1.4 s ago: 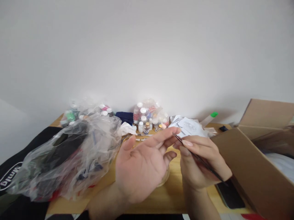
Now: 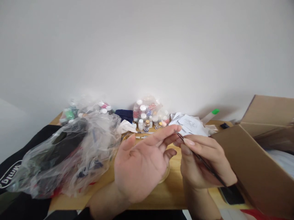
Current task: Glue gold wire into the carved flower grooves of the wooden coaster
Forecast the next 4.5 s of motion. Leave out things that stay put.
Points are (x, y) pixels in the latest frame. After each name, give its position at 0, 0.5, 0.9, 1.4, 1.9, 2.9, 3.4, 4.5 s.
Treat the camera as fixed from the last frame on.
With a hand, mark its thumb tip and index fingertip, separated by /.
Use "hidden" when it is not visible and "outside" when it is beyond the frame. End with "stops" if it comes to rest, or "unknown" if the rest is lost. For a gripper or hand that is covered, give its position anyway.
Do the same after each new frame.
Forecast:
black tweezers: (203, 159) (206, 156) (201, 157) (192, 157) (180, 134) (173, 143) (174, 144) (166, 159)
left hand: (135, 130)/(175, 127) (164, 139)/(162, 136) (159, 132)/(160, 140) (162, 134)/(164, 135) (124, 147)/(121, 149) unknown
right hand: (183, 142)/(188, 141) (185, 140)/(190, 138) (179, 145)/(181, 141) (168, 147)/(169, 142) (173, 135)/(171, 132) (165, 143)/(165, 142) (164, 144)/(165, 143) (158, 164)/(158, 162)

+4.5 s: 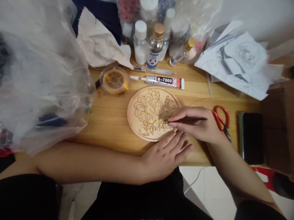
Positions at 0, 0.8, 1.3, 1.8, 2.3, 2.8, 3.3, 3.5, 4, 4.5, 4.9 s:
black tweezers: (186, 120) (192, 107) (201, 92) (193, 97) (188, 94) stops
left hand: (180, 161)/(191, 144) (179, 168)/(195, 147) (186, 177)/(194, 155) (190, 142)/(195, 129) (193, 140)/(191, 136) (186, 166)/(187, 160) (174, 172)/(180, 166) (175, 163)/(178, 155) (195, 187)/(184, 168) (174, 167)/(177, 163) (167, 163)/(171, 163)
right hand: (170, 126)/(170, 123) (183, 111)/(181, 109) (200, 93)/(198, 85) (198, 100)/(189, 92) (199, 95)/(188, 90) (204, 128)/(190, 124) (193, 133)/(194, 136) (188, 137)/(188, 136) (192, 130)/(184, 127) (195, 128)/(188, 125) (198, 131)/(190, 128)

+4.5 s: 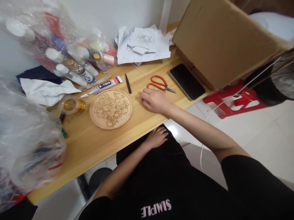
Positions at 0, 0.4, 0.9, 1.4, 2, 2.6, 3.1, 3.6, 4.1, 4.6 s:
strand of gold wire: hidden hidden (113, 153) (114, 103) (99, 96) (109, 93) (111, 63) (107, 88) (96, 97) (100, 103)
left hand: (166, 139)/(168, 135) (156, 138)/(160, 137) (99, 112)/(98, 103) (88, 96)/(91, 95) (83, 96)/(88, 95) (79, 93)/(87, 93) (103, 104)/(108, 102) (101, 101)/(105, 97) (85, 95)/(97, 100) (88, 97)/(99, 105)
right hand: (143, 100)/(142, 101) (145, 100)/(143, 102) (112, 119)/(105, 113) (105, 103)/(106, 107) (107, 94)/(105, 97) (103, 86)/(109, 97) (113, 65)/(115, 79) (105, 77)/(111, 86) (106, 103)/(88, 86) (110, 107)/(105, 107)

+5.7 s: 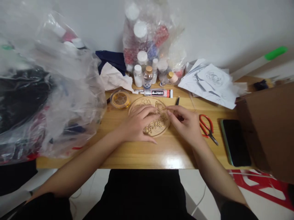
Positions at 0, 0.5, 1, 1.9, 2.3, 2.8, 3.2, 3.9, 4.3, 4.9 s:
round carved wooden coaster: (149, 117) (149, 116) (148, 117) (150, 122) (144, 124) stops
strand of gold wire: (163, 110) (155, 131) (159, 127) (163, 109) (161, 116) (161, 127) (161, 127) stops
left hand: (157, 141)/(160, 116) (150, 116)/(153, 117) (145, 112)/(147, 105) (150, 115)/(150, 102) (150, 114)/(150, 104) (149, 118)/(154, 116) (151, 123)/(155, 124) (153, 124)/(155, 124) (153, 124)/(155, 124) (150, 120)/(155, 114)
right hand: (169, 115)/(165, 111) (161, 142)/(158, 137) (167, 139)/(162, 131) (170, 116)/(164, 110) (166, 120)/(162, 119) (167, 131)/(163, 130) (167, 131)/(164, 131) (166, 132)/(165, 133) stops

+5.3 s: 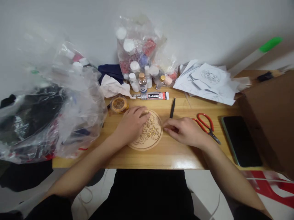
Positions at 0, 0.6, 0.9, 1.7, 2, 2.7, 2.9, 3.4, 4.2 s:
strand of gold wire: (162, 125) (158, 124) (158, 124) (158, 124) (156, 124) stops
left hand: (143, 122)/(149, 115) (148, 124)/(154, 119) (147, 126)/(154, 123) (149, 129)/(154, 125) stops
right hand: (167, 129)/(163, 130) (163, 127)/(158, 127) (163, 127)/(158, 127) (162, 128)/(160, 128) (161, 128)/(158, 126) (159, 127)/(157, 126) stops

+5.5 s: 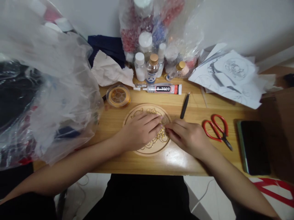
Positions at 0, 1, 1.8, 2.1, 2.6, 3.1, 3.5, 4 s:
strand of gold wire: (164, 125) (164, 126) (169, 117) (167, 119) (165, 123) stops
left hand: (158, 131)/(161, 126) (157, 131)/(161, 127) (162, 126)/(166, 123) (156, 128)/(163, 123) (156, 128)/(162, 123) (156, 128)/(162, 125) stops
right hand: (168, 129)/(165, 126) (168, 128)/(166, 129) (172, 122)/(169, 121) (172, 124)/(168, 125) (170, 126)/(167, 128) (168, 125)/(166, 128) (168, 125)/(164, 126) (168, 125)/(163, 123)

